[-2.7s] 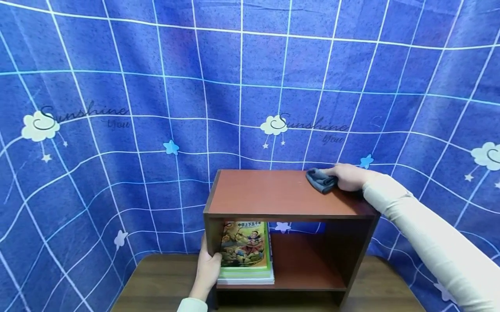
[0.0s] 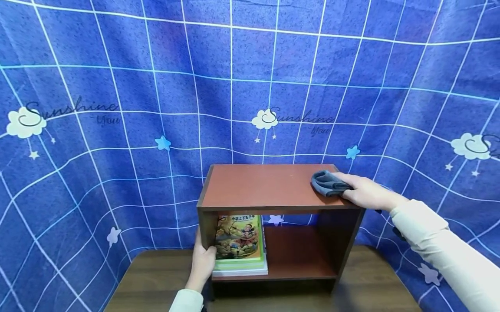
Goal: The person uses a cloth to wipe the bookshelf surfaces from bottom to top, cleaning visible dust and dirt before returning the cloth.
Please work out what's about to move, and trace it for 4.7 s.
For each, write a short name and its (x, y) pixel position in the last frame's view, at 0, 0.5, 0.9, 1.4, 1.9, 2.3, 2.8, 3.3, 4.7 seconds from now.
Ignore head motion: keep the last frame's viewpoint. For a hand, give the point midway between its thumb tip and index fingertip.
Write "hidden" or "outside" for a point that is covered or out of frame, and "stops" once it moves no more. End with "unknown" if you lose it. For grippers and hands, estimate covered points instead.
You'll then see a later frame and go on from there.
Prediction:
gray-blue cleaning cloth: (329, 184) (338, 197) (344, 207) (329, 206) (203, 207) (196, 205) (223, 204) (262, 204) (353, 198)
right hand: (329, 182) (343, 196) (347, 206) (334, 210) (208, 216) (202, 211) (227, 211) (266, 210) (352, 211)

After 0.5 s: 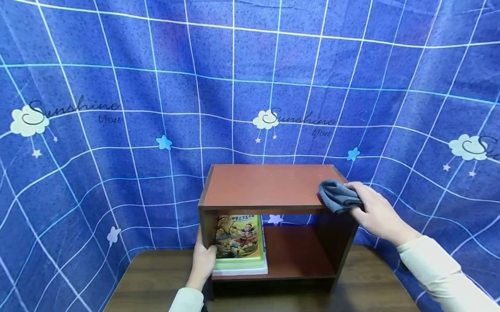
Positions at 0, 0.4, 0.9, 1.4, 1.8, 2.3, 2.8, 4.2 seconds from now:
gray-blue cleaning cloth: (338, 197) (344, 206) (329, 205) (205, 206) (198, 203) (224, 203) (264, 203) (353, 198)
right hand: (343, 195) (347, 206) (334, 209) (210, 214) (204, 210) (229, 210) (267, 209) (352, 210)

